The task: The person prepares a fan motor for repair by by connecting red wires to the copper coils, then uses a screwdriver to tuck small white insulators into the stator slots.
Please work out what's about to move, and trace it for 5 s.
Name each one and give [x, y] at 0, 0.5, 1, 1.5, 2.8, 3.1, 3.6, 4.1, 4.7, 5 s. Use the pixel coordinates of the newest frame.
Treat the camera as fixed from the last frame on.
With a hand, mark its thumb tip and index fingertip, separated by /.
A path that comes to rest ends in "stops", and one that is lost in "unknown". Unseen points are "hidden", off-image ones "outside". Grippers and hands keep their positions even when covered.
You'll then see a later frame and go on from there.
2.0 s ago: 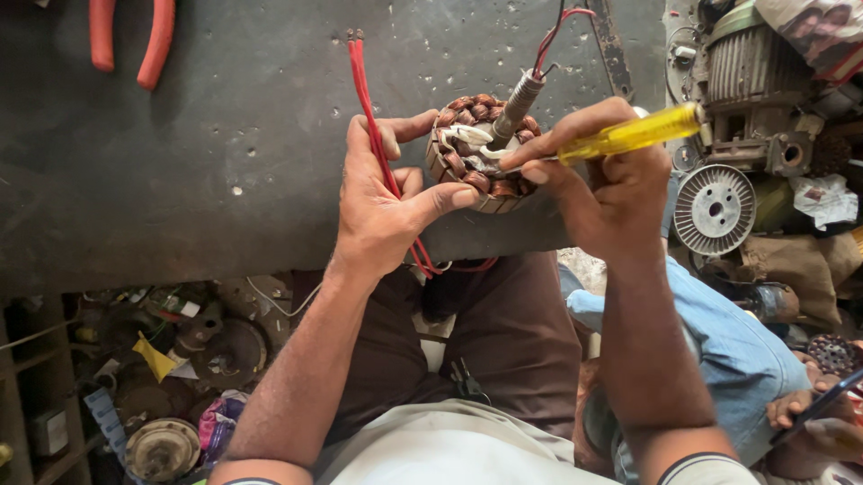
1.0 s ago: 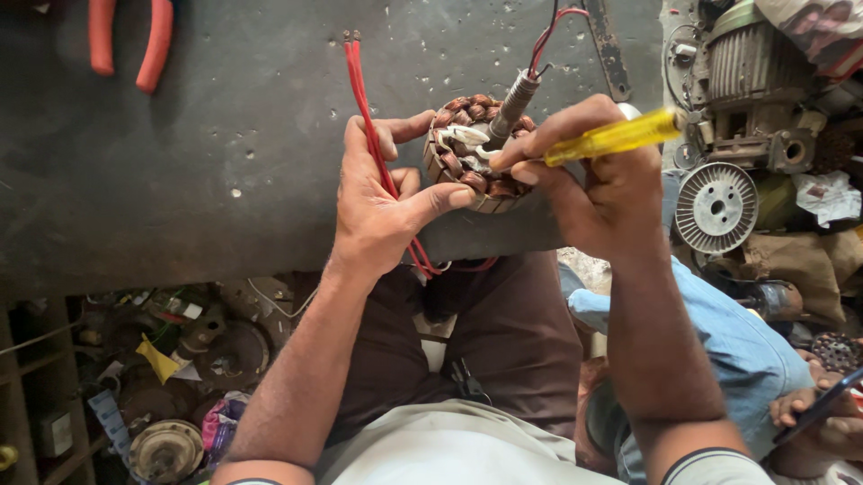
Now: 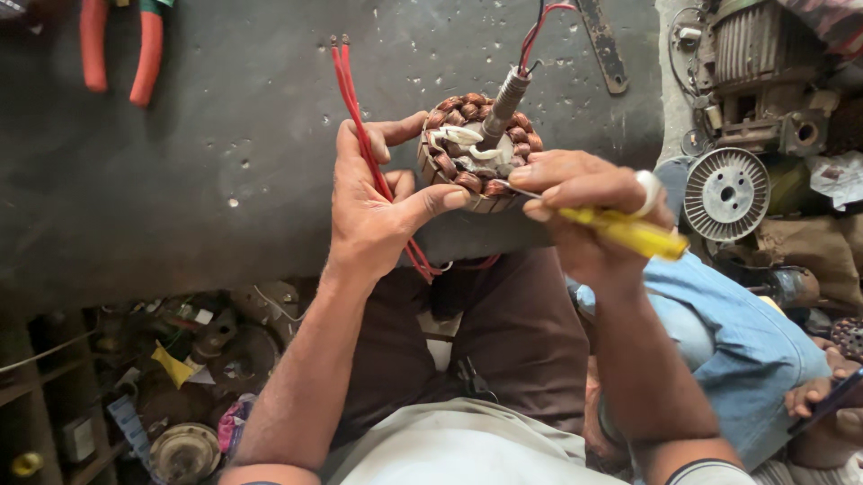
yellow-handled screwdriver: [600, 222] [590, 196] [574, 241] [558, 280] [595, 182] [592, 173] [596, 143] [589, 116] [591, 159] [582, 136]
right hand: [531, 199]/[562, 189] [531, 190]/[534, 189] [519, 217]/[521, 205] [498, 209]/[516, 221] [534, 179]/[586, 157] [530, 175]/[576, 157] [527, 161]/[580, 131] [531, 149]/[572, 114] [521, 167]/[573, 136] [522, 157]/[569, 119]

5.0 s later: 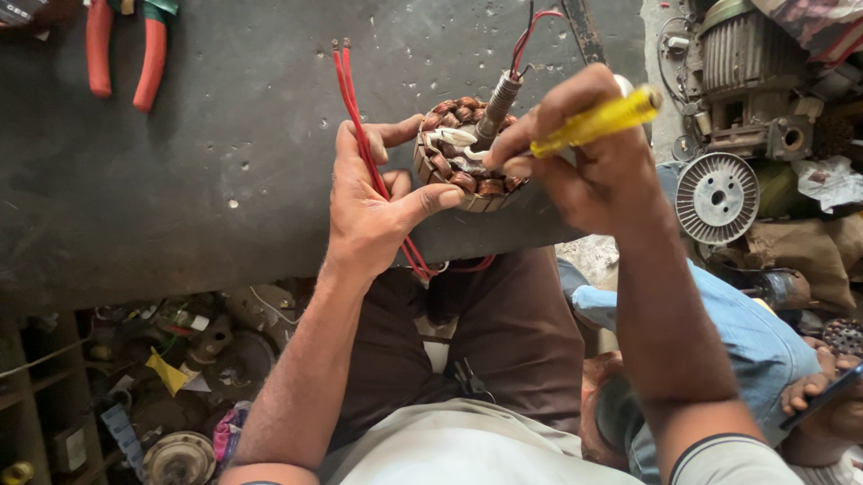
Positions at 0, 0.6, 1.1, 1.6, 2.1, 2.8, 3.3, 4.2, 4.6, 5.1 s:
yellow-handled screwdriver: [574, 133] [547, 92] [617, 134] [587, 213] [584, 235] [604, 171] [591, 137] [583, 124] [593, 149] [587, 139]
right hand: [516, 154]/[561, 117] [514, 154]/[525, 101] [543, 154]/[593, 116] [536, 200]/[560, 194] [521, 213]/[552, 212] [546, 170]/[608, 147] [532, 157]/[589, 125] [523, 148]/[582, 115] [532, 159]/[595, 129] [533, 155]/[590, 126]

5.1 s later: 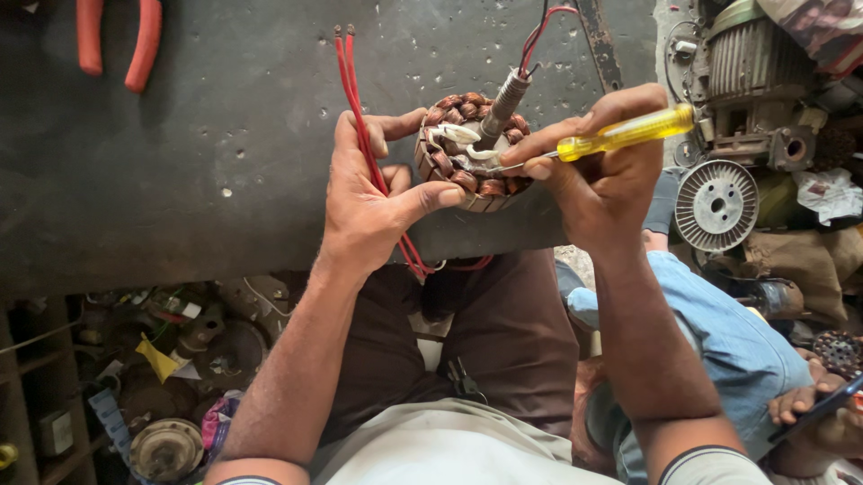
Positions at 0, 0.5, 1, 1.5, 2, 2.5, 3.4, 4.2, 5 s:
yellow-handled screwdriver: [593, 143] [584, 120] [585, 205] [573, 243] [557, 258] [563, 241] [528, 288] [555, 261] [571, 79]
right hand: [538, 157]/[596, 130] [527, 143]/[581, 113] [529, 188]/[577, 174] [519, 221]/[548, 217] [511, 233]/[543, 223] [507, 201]/[559, 202] [481, 212]/[520, 237] [497, 209]/[540, 223] [563, 110]/[597, 53]

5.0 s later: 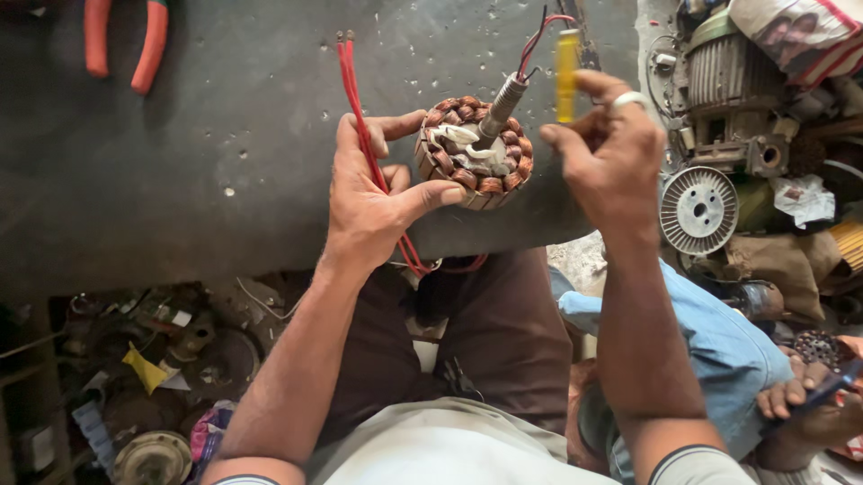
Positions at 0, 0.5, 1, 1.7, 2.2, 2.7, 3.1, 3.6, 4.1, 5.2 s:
yellow-handled screwdriver: [566, 89] [521, 75] stops
red test wire: [379, 181] [380, 207] [352, 277] [454, 263] [368, 128] [355, 149] [353, 142] [353, 147] [349, 156] [352, 165]
red test wire: [384, 181] [385, 211] [356, 279] [494, 274] [575, 267] [558, 257] [535, 261] [523, 268] [516, 268] [520, 261]
left hand: [451, 185]/[380, 150] [462, 224]/[394, 195] [398, 293]/[385, 281] [465, 297]/[481, 276] outside [452, 12]/outside outside outside [454, 10]/outside [447, 8]/outside
right hand: [559, 119]/[591, 64] [526, 220]/[551, 198] [493, 303]/[532, 267] [480, 305]/[480, 298] [574, 287]/[586, 249] [555, 274]/[566, 252] [530, 275]/[542, 251] [516, 283]/[528, 258] [511, 284]/[520, 261] [516, 275]/[528, 252]

